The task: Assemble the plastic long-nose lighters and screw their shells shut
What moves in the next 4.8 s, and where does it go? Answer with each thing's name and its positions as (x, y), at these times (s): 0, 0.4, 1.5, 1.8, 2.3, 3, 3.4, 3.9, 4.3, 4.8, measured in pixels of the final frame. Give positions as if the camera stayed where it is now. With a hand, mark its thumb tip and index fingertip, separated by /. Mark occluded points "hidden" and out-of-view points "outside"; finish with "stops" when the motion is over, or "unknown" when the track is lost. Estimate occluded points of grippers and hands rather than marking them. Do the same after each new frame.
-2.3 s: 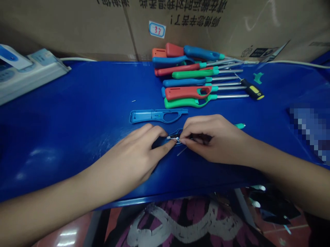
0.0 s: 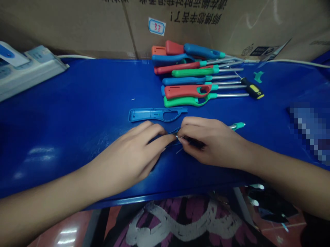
left hand: (163, 149)/(177, 140) (164, 148)/(176, 140) (163, 149)/(177, 140) (162, 149)/(177, 140) (163, 149)/(177, 139) (163, 148)/(173, 140) (163, 148)/(173, 136) (165, 149)/(172, 134) (165, 150)/(172, 138) (163, 151)/(175, 139)
right hand: (185, 141)/(181, 144) (182, 140)/(179, 144) (180, 142)/(187, 142) (178, 142)/(186, 144) (181, 139)/(182, 142) (181, 139)/(181, 143) (176, 134)/(184, 136) (176, 135)/(184, 137) (178, 136)/(185, 137) (179, 139)/(184, 137)

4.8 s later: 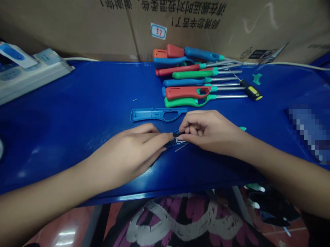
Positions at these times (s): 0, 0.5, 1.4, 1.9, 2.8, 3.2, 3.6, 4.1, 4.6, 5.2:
left hand: (163, 149)/(175, 138) (160, 152)/(180, 145) (156, 148)/(176, 139) (156, 148)/(174, 141) (153, 149)/(173, 144) (153, 153)/(174, 143) (154, 152)/(174, 142) (154, 149)/(174, 140) (161, 152)/(174, 141) (162, 150)/(174, 142)
right hand: (179, 138)/(183, 137) (183, 135)/(184, 134) (190, 135)/(188, 137) (186, 135)/(183, 138) (186, 136)/(185, 140) (185, 136)/(184, 139) (184, 137)/(186, 138) (200, 134)/(204, 132) (193, 135)/(192, 132) (182, 133)/(182, 137)

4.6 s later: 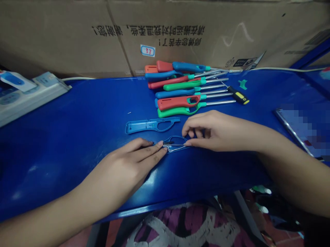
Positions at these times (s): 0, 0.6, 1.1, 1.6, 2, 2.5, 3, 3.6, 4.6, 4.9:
green plastic trigger: (243, 84) (243, 84) (243, 84) (243, 84) (243, 84) (245, 80) (245, 79) (197, 119) (176, 140) (177, 139)
left hand: (156, 164)/(169, 151) (157, 162)/(168, 152) (159, 159)/(163, 156) (159, 157)/(161, 156) (158, 157)/(161, 156) (159, 157)/(169, 152) (159, 159)/(173, 151) (161, 154)/(171, 141) (160, 157)/(169, 144) (161, 159)/(167, 148)
right hand: (187, 144)/(186, 141) (176, 143)/(176, 146) (174, 147)/(181, 147) (175, 146)/(181, 147) (173, 146)/(179, 146) (235, 82)/(236, 74) (245, 83)/(246, 84) (200, 125)/(204, 121) (194, 138)/(187, 142) (199, 136)/(187, 142)

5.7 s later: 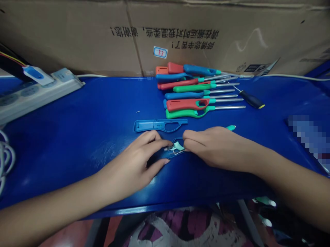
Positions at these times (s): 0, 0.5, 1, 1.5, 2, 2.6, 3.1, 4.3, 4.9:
left hand: (168, 158)/(174, 146) (167, 159)/(174, 146) (165, 159)/(180, 144) (163, 160)/(180, 144) (163, 160)/(181, 144) (164, 161)/(181, 144) (163, 161)/(180, 143) (164, 160)/(180, 144) (175, 158)/(177, 150)
right hand: (195, 144)/(191, 152) (194, 144)/(192, 152) (188, 149)/(189, 151) (193, 149)/(191, 148) (195, 151)/(192, 148) (197, 147)/(194, 150) (190, 155)/(194, 153) (186, 149)/(189, 154) (185, 156)/(178, 147)

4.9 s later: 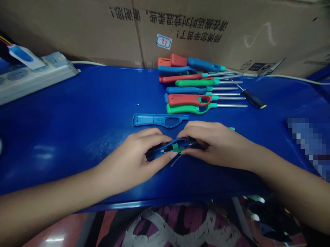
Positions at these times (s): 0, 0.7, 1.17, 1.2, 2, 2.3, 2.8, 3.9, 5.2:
open blue lighter body with metal nozzle: (174, 144) (174, 146) (174, 142) (175, 141) (176, 139) (178, 139) (184, 137) (186, 142) (174, 138)
green plastic trigger: (177, 148) (176, 149) (178, 144) (178, 143) (181, 138) (182, 136) (182, 134) (178, 134) (178, 134)
clear lighter fuel tank: hidden hidden hidden hidden hidden hidden hidden (206, 93) (161, 134)
left hand: (175, 153)/(177, 146) (174, 150)/(173, 150) (171, 148)/(174, 143) (170, 147)/(174, 143) (166, 146)/(176, 132) (164, 148)/(174, 135) (164, 146)/(173, 135) (172, 143)/(179, 121) (168, 135)/(166, 138)
right hand: (184, 152)/(178, 143) (184, 152)/(177, 146) (185, 147)/(179, 140) (185, 146)/(179, 139) (188, 143)/(180, 126) (188, 139)/(184, 123) (263, 73)/(255, 71) (207, 99)/(209, 100) (184, 141)/(186, 143)

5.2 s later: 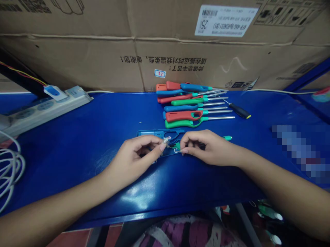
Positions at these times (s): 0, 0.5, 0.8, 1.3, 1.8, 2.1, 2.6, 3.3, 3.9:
clear lighter fuel tank: (161, 146) (160, 150) (160, 150) (160, 151) (160, 151) (160, 153) (161, 154) stops
left hand: (167, 147)/(166, 149) (169, 153)/(166, 150) (169, 154)/(171, 148) (168, 155)/(172, 149) (168, 155)/(172, 149) (170, 156)/(173, 150) (171, 157)/(173, 152) (173, 158)/(173, 154) (173, 158)/(174, 154)

